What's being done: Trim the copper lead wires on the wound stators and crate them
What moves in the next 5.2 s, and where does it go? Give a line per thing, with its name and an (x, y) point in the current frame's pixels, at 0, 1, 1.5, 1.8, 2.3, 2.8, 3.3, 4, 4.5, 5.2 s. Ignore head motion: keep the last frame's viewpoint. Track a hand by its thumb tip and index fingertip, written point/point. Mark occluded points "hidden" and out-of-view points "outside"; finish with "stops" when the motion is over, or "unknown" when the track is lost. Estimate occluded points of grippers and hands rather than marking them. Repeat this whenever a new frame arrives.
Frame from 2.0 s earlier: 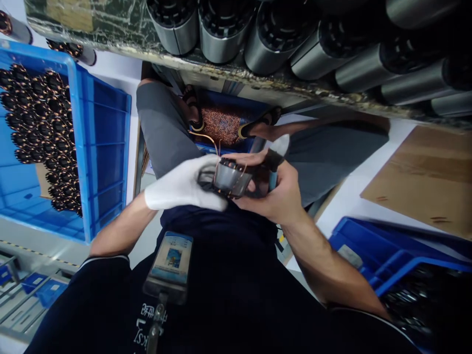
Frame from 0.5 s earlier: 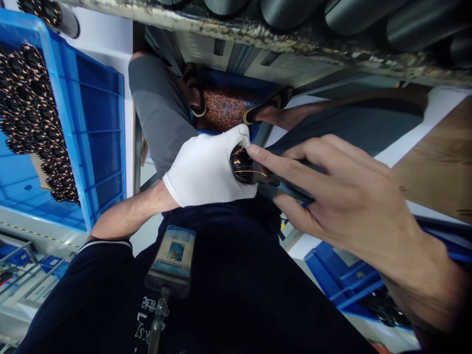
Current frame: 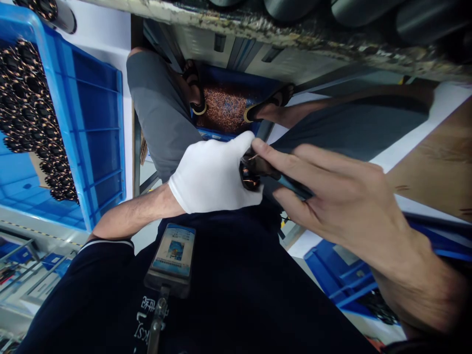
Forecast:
copper-wound stator: (251, 171) (156, 173) (33, 167) (8, 167) hidden hidden hidden hidden hidden hidden
copper-wound stator: hidden hidden hidden hidden hidden hidden (196, 158) (213, 153) (224, 169) (236, 159)
teal-handled wire cutters: (284, 182) hidden hidden hidden (233, 170) (242, 170) (257, 170) (265, 166) (245, 160) (290, 181)
left hand: (252, 181)/(247, 164) (153, 180)/(127, 144) (40, 163)/(32, 166) (13, 150)/(9, 157) unknown

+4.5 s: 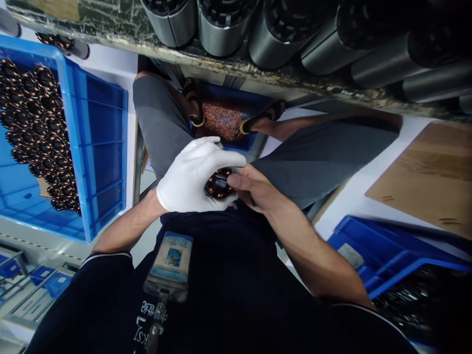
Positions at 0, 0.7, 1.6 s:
copper-wound stator: (221, 183) (231, 175) (227, 176)
teal-handled wire cutters: (240, 174) (279, 195) (278, 193)
left hand: (231, 193)/(245, 165) (249, 203)/(249, 178) (240, 189)/(235, 175)
right hand: (226, 172)/(212, 178) (268, 199)/(245, 164) (275, 193)/(248, 164)

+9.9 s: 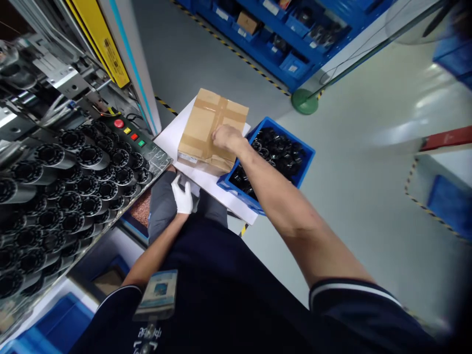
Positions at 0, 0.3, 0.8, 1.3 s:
left hand: (186, 182)/(179, 176) (183, 184)/(176, 174) (215, 150)/(201, 127) unknown

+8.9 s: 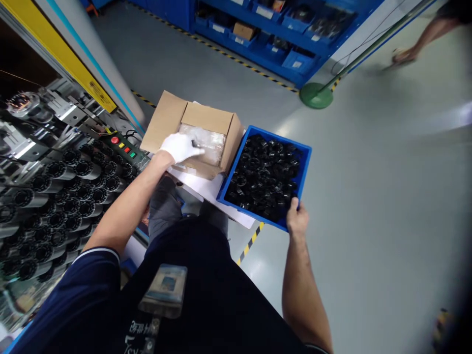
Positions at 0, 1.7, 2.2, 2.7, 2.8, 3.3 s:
left hand: (199, 153)/(194, 146) (204, 167)/(214, 162) (202, 169)/(212, 158) (210, 173)/(208, 148) stops
right hand: (290, 198)/(290, 203) (209, 116)/(215, 115) (199, 143)/(208, 137) (207, 144)/(212, 142) (206, 146)/(211, 142) (201, 143)/(205, 140)

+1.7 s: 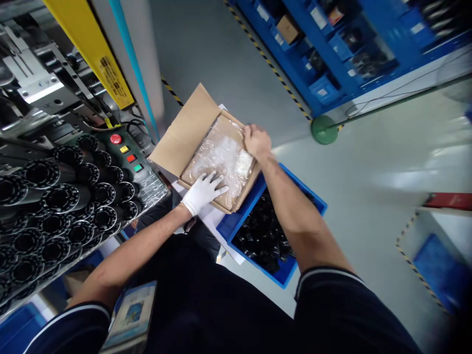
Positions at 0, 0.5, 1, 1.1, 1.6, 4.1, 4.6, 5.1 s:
cardboard box: (220, 160) (220, 165) (218, 172) (217, 171) (215, 172) (238, 190) stops
clear plastic liner bag: (221, 159) (220, 158) (222, 157) (221, 156) (218, 157) (225, 175) (223, 190) (230, 171)
left hand: (215, 193)/(228, 189) (213, 196)/(228, 187) (222, 205)/(229, 177) (222, 205)/(229, 176) (224, 202)/(226, 176) (229, 193)/(225, 176) (232, 194)/(236, 177) (205, 144)/(193, 130)
right hand: (238, 133)/(243, 131) (218, 163)/(228, 156) (225, 165)/(231, 163) (223, 166)/(230, 163) (219, 164)/(225, 161) (237, 202)/(240, 183) (234, 208)/(236, 196) (341, 171)/(338, 160)

